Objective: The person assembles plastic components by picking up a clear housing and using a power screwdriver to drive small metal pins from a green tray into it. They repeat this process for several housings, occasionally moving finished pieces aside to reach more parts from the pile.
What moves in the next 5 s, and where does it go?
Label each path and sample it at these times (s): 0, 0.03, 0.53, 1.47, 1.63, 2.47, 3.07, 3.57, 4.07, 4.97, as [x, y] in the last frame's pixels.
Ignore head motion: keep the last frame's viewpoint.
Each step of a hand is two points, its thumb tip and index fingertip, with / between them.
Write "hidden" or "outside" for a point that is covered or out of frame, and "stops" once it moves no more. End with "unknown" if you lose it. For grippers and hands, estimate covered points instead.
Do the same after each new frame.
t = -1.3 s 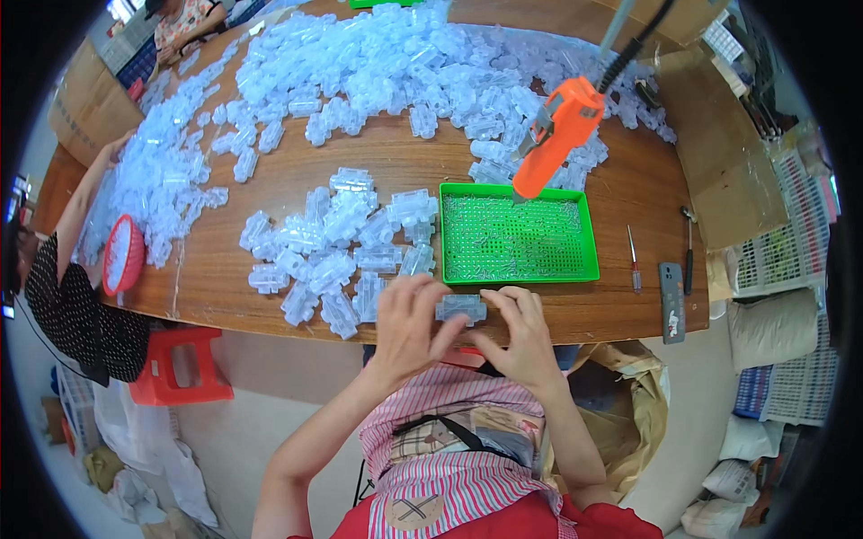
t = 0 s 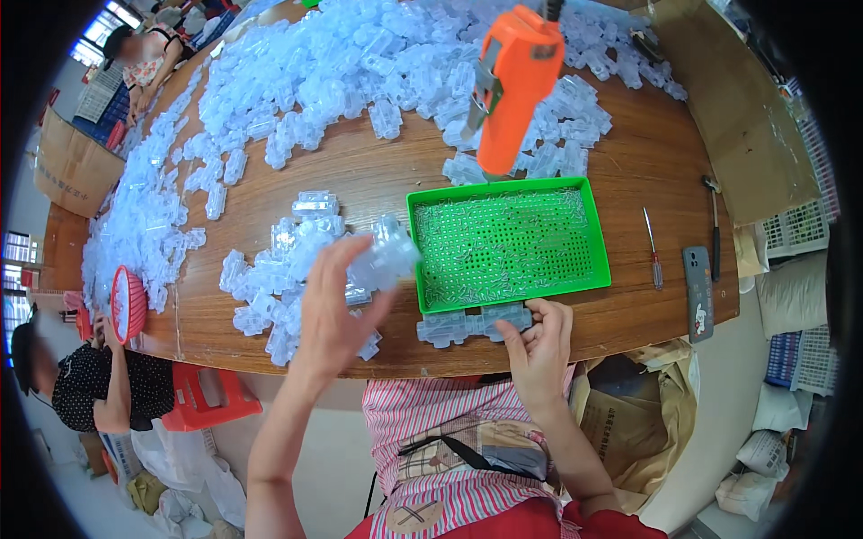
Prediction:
clear plastic housing: [504, 321] [503, 321] [486, 323] stops
clear plastic housing: [384, 260] [392, 276] [553, 323] [542, 313] stops
clear plastic housing: [378, 234] [378, 234] [391, 245] [506, 340] [513, 353] [593, 305] stops
clear plastic housing: [365, 340] [365, 340] [365, 340] [365, 340] [365, 340] [358, 339] [474, 359] [629, 298] [621, 300] [621, 301]
green tray of metal pins: [508, 244] [508, 244] [508, 244] [508, 244] [508, 244] [508, 244] [508, 244] [508, 244] [508, 244] [504, 223]
left hand: [384, 290]/[367, 237] [393, 303]/[375, 251] [400, 280]/[388, 217] [484, 300]/[534, 322] [504, 309]/[533, 335] [344, 365]/[360, 334] [475, 406]/[459, 345] outside/[590, 439] unknown
right hand: [505, 322]/[523, 310] [505, 320]/[525, 308] [571, 321]/[573, 297] [517, 388]/[544, 311] [531, 376]/[551, 303] [608, 308]/[628, 288] [511, 363]/[493, 326] [645, 312]/[652, 290] [639, 305]/[649, 292] [601, 208]/[604, 208]

